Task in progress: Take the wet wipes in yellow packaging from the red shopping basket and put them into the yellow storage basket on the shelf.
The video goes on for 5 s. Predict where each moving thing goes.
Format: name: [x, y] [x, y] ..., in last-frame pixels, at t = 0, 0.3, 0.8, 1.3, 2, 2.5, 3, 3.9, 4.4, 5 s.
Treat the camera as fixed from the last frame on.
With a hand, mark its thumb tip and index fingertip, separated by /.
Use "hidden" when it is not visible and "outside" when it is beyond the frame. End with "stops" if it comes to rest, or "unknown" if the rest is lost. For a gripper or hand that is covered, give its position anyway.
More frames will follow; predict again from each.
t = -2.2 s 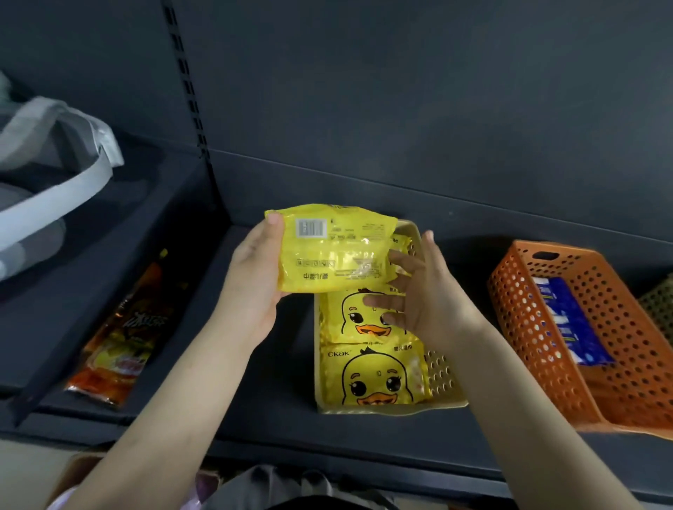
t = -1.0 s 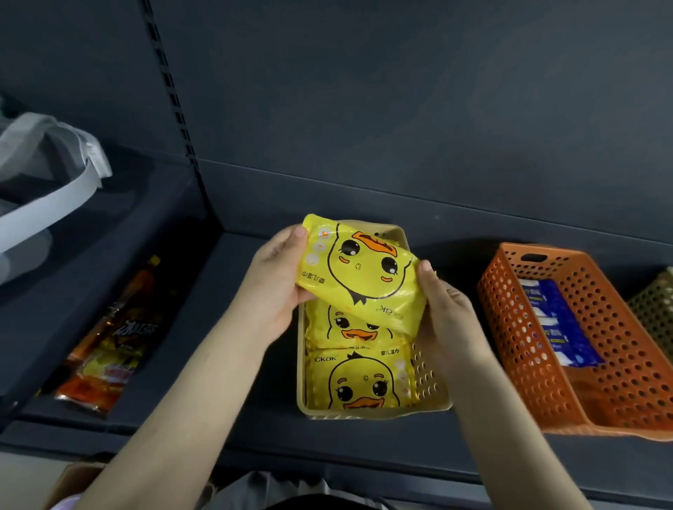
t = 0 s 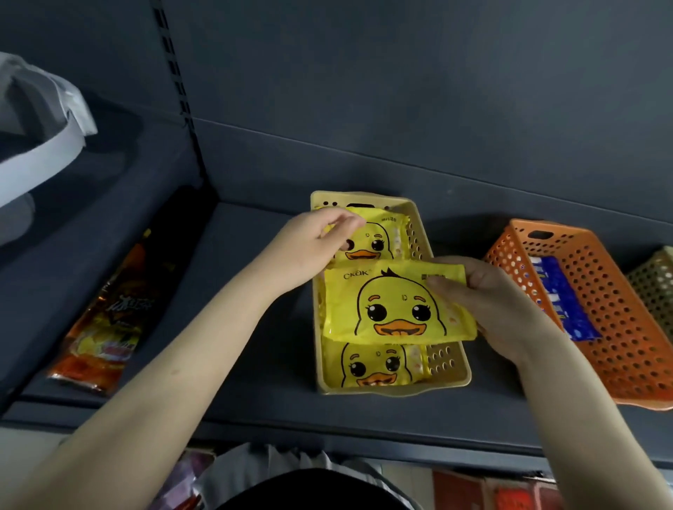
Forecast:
yellow duck wet wipes pack: [397, 304] [397, 327] [381, 351] stops
left hand: [359, 219]/[372, 222] [360, 224]/[370, 219] [364, 249]/[362, 233] [363, 251]/[362, 242] [352, 236]/[356, 219] [351, 236]/[354, 216] [502, 296]/[496, 275] outside outside outside
right hand: [430, 280]/[419, 265] [421, 297]/[409, 281] [378, 322]/[374, 304] [373, 314]/[374, 313] [356, 304]/[368, 260] [365, 295]/[369, 260] [653, 395]/[646, 362] outside outside outside

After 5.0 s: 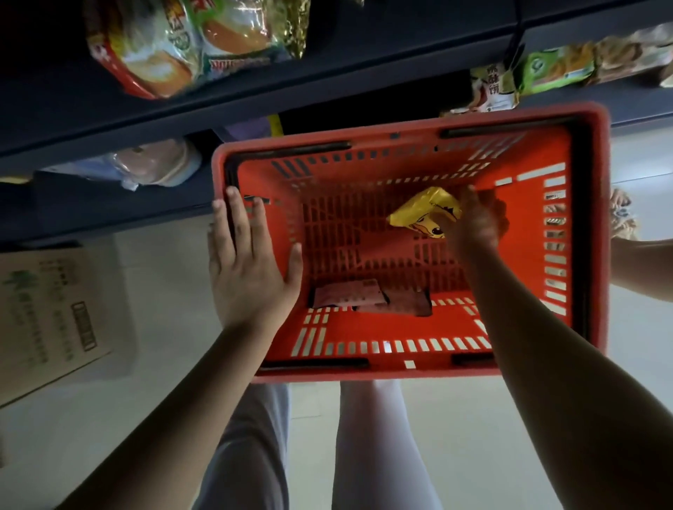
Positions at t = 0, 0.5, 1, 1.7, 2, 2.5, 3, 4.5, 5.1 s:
yellow duck wet wipes pack: [428, 211] [264, 344] hidden hidden hidden hidden hidden hidden hidden
left hand: [292, 243]/[250, 199] [75, 266]/[193, 216] unknown
right hand: [432, 213]/[459, 189] [294, 294]/[303, 270] unknown

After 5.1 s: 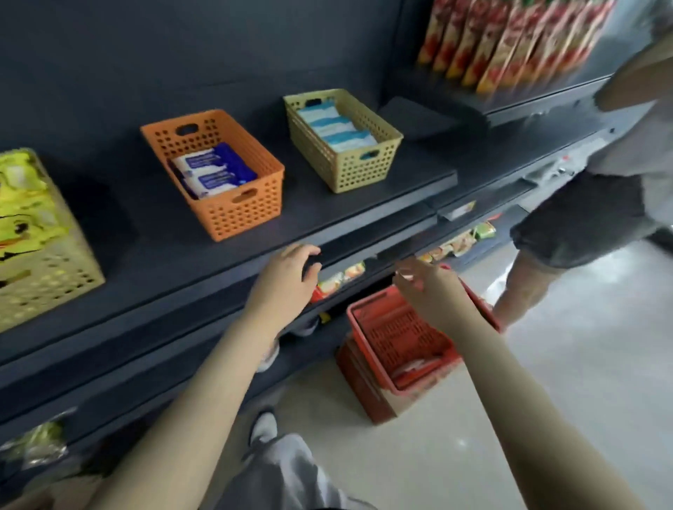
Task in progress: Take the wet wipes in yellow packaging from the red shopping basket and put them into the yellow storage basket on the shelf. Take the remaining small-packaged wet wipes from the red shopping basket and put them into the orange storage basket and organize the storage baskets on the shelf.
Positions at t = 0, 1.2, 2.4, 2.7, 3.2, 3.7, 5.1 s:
blue and white alcohol wipes pack: [427, 363] [433, 351] [448, 297] [501, 221] [440, 185] [306, 144] [200, 146]
blue and white alcohol wipes pack: [408, 368] [412, 364] [421, 320] [478, 250] [428, 226] [205, 195] [82, 66]
left hand: [316, 262]/[318, 249] [402, 359]/[387, 367] [415, 323]/[402, 324] [440, 260]/[426, 259] [339, 214]/[335, 223] [157, 186]/[154, 181] [118, 109]/[120, 113]
right hand: [397, 277]/[395, 264] [434, 340]/[430, 340] [455, 298]/[448, 296] [502, 221]/[494, 223] [435, 166]/[418, 171] [311, 133]/[309, 142] [206, 150]/[219, 141]

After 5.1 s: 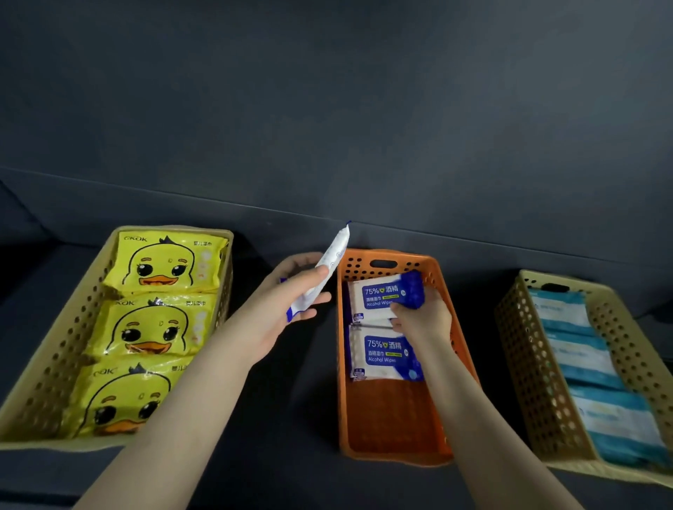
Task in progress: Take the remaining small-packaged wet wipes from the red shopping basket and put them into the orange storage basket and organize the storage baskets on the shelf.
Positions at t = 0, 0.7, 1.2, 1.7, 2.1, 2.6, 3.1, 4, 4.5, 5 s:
blue and white alcohol wipes pack: [321, 270] [340, 268] [393, 309] [403, 341] [411, 354] [390, 355] [393, 341] [394, 354] stops
left hand: [329, 274]/[327, 257] [340, 281]/[334, 260] [395, 333]/[393, 267] [374, 306]/[359, 264] [363, 294]/[350, 257] [358, 291]/[346, 256] [356, 290]/[347, 258] [273, 273]/[270, 229] [105, 253]/[109, 227] [112, 239]/[118, 217]
right hand: [390, 299]/[410, 291] [386, 308]/[394, 295] [419, 280]/[400, 290] [416, 324]/[439, 298] [399, 313]/[403, 302] [388, 340]/[375, 300] [394, 325]/[384, 302] [351, 286]/[347, 264] [105, 290]/[119, 249] [124, 295]/[130, 255]

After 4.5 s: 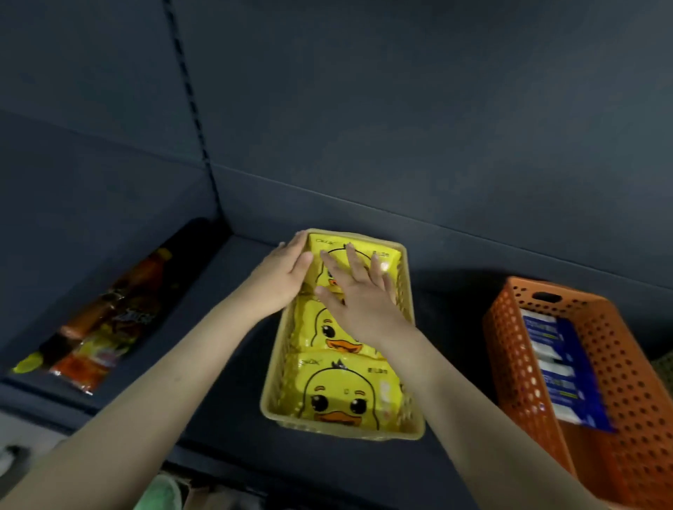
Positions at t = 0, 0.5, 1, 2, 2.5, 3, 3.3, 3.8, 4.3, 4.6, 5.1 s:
yellow duck wet wipes pack: [352, 265] [352, 265] [352, 265] [350, 265] [341, 315] [335, 322] stops
left hand: [311, 253]/[305, 229] [315, 241]/[309, 220] [313, 240]/[308, 218] [309, 234]/[308, 219] stops
right hand: [317, 288]/[321, 251] [316, 293]/[321, 257] [308, 321]/[327, 281] [322, 288]/[332, 248] [320, 321]/[324, 297] [320, 310]/[325, 277] [316, 308]/[320, 281] [319, 275]/[334, 255] [313, 268]/[329, 243] [309, 280]/[320, 262] [317, 274]/[333, 258]

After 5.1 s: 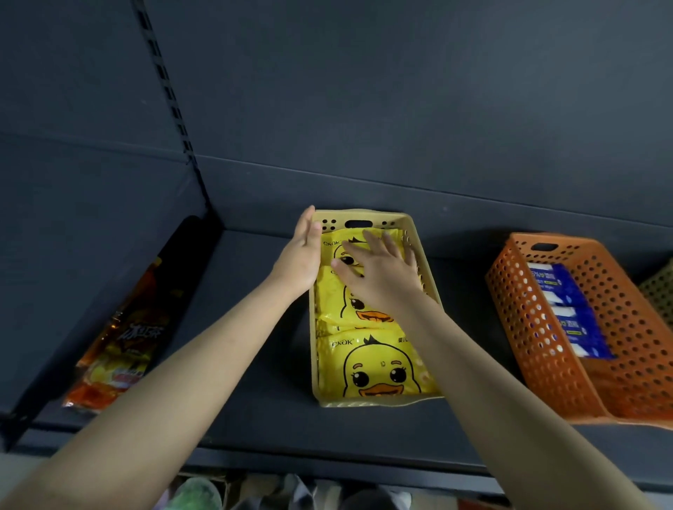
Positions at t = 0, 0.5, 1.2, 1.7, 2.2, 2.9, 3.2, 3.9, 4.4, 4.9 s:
right hand: [333, 258]/[342, 239] [335, 256]/[335, 244] [338, 276]/[337, 267] [341, 339]/[336, 301] [344, 350]/[344, 299] [327, 326]/[353, 273] [328, 323]/[353, 276] [344, 279]/[360, 244] [357, 259]/[371, 227] [339, 309]/[359, 268]

